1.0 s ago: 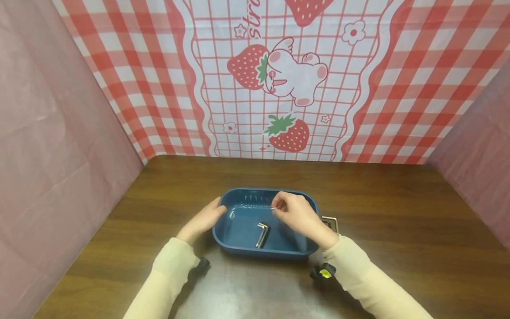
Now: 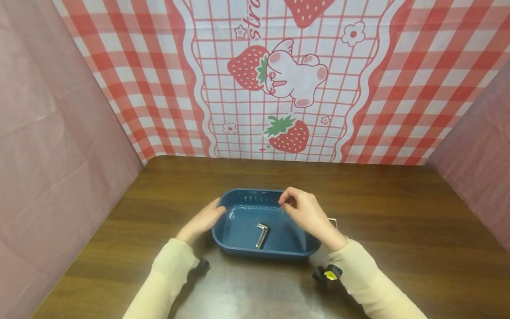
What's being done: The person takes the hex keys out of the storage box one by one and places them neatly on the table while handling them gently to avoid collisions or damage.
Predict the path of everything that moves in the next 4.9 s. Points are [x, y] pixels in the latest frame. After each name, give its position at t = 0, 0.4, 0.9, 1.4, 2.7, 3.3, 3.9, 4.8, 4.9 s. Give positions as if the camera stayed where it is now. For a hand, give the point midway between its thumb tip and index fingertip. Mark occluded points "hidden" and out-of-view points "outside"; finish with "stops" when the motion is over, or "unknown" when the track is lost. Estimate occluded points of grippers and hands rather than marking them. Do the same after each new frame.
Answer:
small silver hex key: [282, 210] [287, 207] [295, 204] [309, 198] [338, 205] [345, 213] [343, 219] stops
right hand: [286, 204] [289, 198] [298, 193] [310, 186] [338, 195] [343, 204] [342, 212] [343, 217] [343, 218]

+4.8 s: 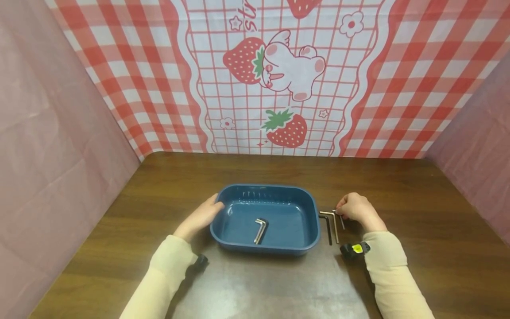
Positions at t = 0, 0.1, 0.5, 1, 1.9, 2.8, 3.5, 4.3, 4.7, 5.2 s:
right hand: [341, 212] [341, 212] [342, 212] [339, 202] [300, 197] [267, 218] [271, 217] [267, 223] [268, 225] [271, 221]

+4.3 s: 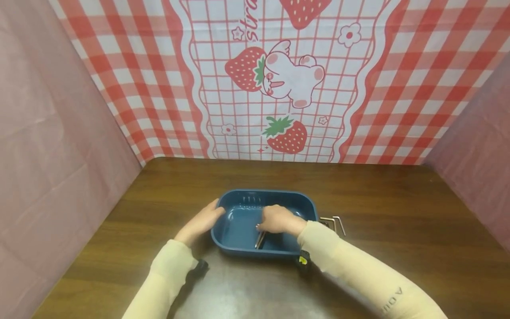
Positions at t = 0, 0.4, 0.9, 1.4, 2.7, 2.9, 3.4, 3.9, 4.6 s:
black hex key: [263, 238] [264, 239] [265, 239] [266, 236] [286, 215] [292, 214] [321, 207] [342, 216] [355, 228]
right hand: [267, 228] [269, 229] [272, 225] [273, 221] [291, 204] [297, 200] [318, 197] [339, 202] [354, 217]

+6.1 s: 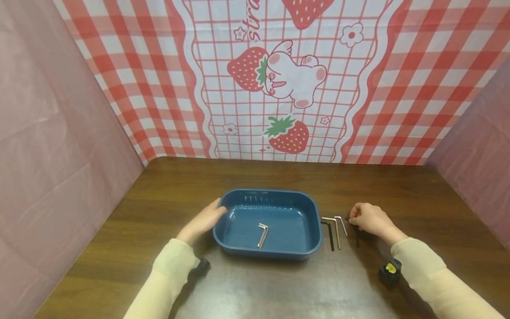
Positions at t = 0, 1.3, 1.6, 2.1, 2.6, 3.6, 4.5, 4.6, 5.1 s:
right hand: [355, 220] [321, 198] [309, 197] [287, 208] [273, 221] [268, 224] [268, 220] stops

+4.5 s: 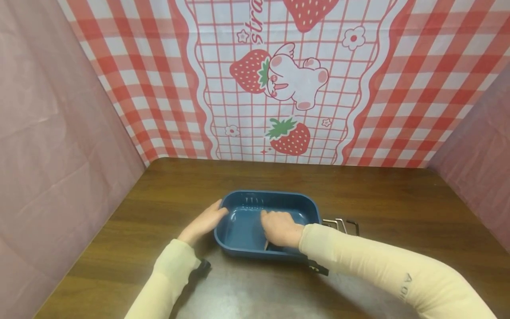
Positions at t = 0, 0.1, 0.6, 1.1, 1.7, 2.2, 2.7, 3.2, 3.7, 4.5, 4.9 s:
long gold-toned hex key: [268, 243] [268, 243] [269, 240] [269, 238] [270, 237] [270, 231] [279, 215] [300, 212] [312, 211] [331, 206] [337, 202]
right hand: [270, 222] [270, 220] [273, 220] [273, 226] [276, 226] [277, 218] [289, 207] [307, 200] [319, 198] [335, 192] [341, 192]

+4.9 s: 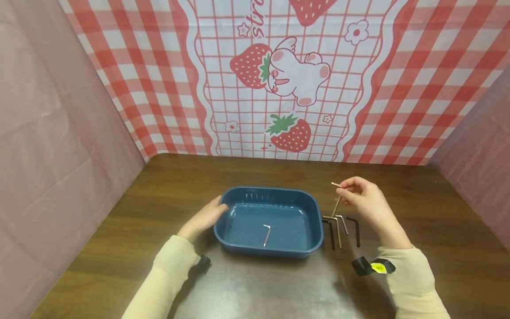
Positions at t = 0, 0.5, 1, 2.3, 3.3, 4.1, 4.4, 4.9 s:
long gold-toned hex key: [338, 199] [349, 200] [351, 203] [362, 218] [364, 223] stops
right hand: [342, 189] [348, 188] [350, 190] [363, 209] [365, 215] [366, 216] [365, 216] [373, 202]

